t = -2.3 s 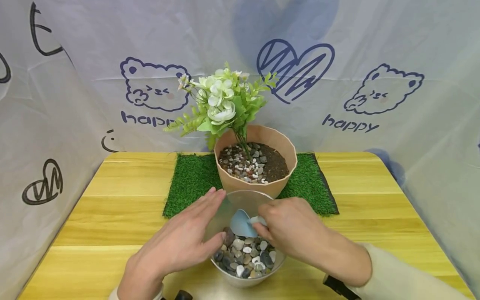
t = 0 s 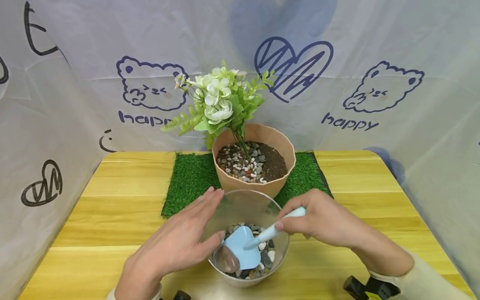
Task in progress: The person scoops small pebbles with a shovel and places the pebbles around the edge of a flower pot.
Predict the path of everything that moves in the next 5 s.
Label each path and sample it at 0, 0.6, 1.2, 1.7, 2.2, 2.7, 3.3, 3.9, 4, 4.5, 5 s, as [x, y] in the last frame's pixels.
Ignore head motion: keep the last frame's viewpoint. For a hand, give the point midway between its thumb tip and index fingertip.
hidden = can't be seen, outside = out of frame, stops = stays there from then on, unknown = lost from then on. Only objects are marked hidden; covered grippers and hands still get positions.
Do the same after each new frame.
light blue plastic shovel: [252, 242] [273, 223] [294, 153] [287, 151] [286, 149] [280, 173] [254, 218] [253, 218] [253, 219] [261, 233] [262, 233]
large brown stone: [227, 260] [247, 233] [269, 153] [263, 155] [258, 159] stops
right hand: [275, 222] [305, 202] [317, 146] [304, 147] [302, 145] [306, 169] [270, 214] [265, 217] [266, 218] [271, 227] [273, 224]

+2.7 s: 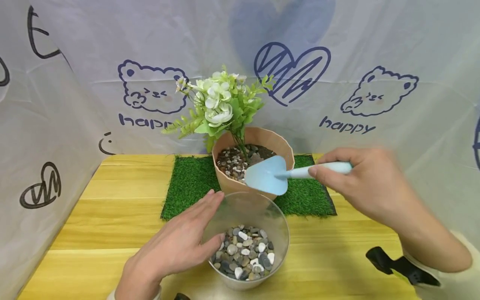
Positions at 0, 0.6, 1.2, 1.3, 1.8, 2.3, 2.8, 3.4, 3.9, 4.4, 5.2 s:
light blue plastic shovel: [280, 175] [254, 220] [253, 219] [253, 220] [261, 234] [262, 235] [260, 242] [256, 248] [254, 248] [250, 248] [261, 242]
right hand: [305, 171] [270, 215] [265, 219] [266, 219] [271, 228] [273, 225] [267, 231] [262, 233] [262, 231] [261, 231] [283, 220]

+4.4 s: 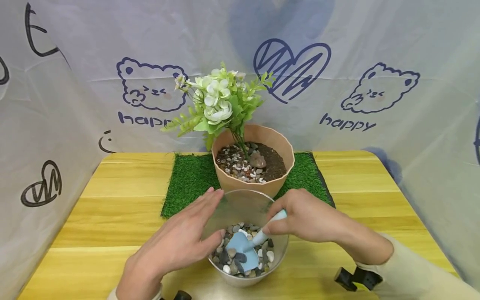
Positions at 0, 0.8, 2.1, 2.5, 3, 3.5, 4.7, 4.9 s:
light blue plastic shovel: [250, 246] [260, 239] [297, 147] [296, 139] [296, 136] [292, 141] [253, 223] [253, 227]
scoop of grey and tan pebbles: [235, 259] [242, 253] [273, 145] [277, 139] [268, 154] stops
right hand: [261, 229] [283, 218] [319, 142] [314, 135] [310, 134] [307, 141] [264, 219] [262, 221]

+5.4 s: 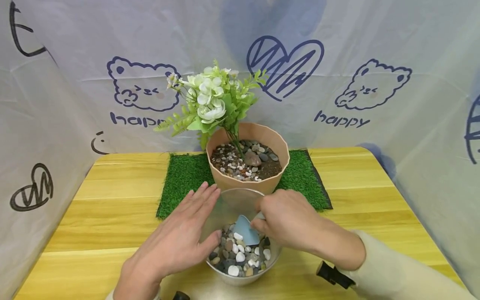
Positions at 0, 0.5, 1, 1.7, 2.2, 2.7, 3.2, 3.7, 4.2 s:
light blue plastic shovel: [247, 230] [247, 230] [247, 232] [240, 234] [240, 237] [243, 239] [244, 241] stops
scoop of white and grey pebbles: hidden hidden hidden [229, 241] [229, 243] [229, 248] [230, 250] [233, 252] [230, 255]
right hand: [255, 221] [255, 222] [252, 223] [244, 223] [246, 223] [247, 225] [251, 225] [257, 229] [256, 228]

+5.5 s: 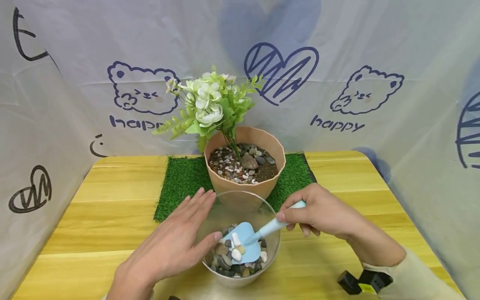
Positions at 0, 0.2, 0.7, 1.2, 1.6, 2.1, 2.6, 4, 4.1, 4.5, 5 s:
light blue plastic shovel: [252, 239] [261, 233] [280, 204] [289, 152] [293, 148] [295, 145] [295, 142] [245, 222] [246, 221] [245, 223] [242, 228]
scoop of white and grey pebbles: [231, 247] [237, 242] [249, 212] [264, 152] [273, 149] [277, 146] [271, 147] [264, 164] stops
right hand: [275, 215] [284, 211] [306, 186] [311, 145] [312, 140] [314, 139] [312, 137] [259, 218] [258, 217] [255, 219] [252, 223]

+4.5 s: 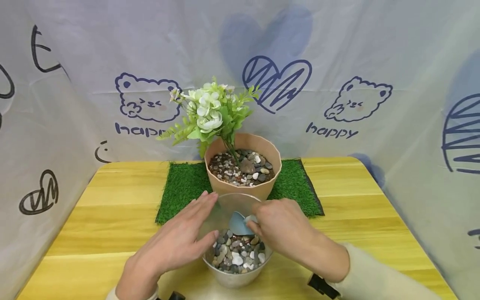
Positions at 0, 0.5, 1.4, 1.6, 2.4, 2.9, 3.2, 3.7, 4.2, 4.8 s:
light blue plastic shovel: [242, 223] [240, 227] [238, 235] [239, 237] [241, 244] [242, 246] [242, 246] [243, 246] [241, 244] [260, 232]
scoop of pale beige pebbles: hidden hidden hidden hidden [229, 257] [228, 259] [228, 260] [226, 259] [217, 259] [231, 243]
right hand: [252, 219] [249, 223] [245, 226] [247, 229] [246, 235] [251, 235] [250, 232] [254, 228] [257, 225] [283, 210]

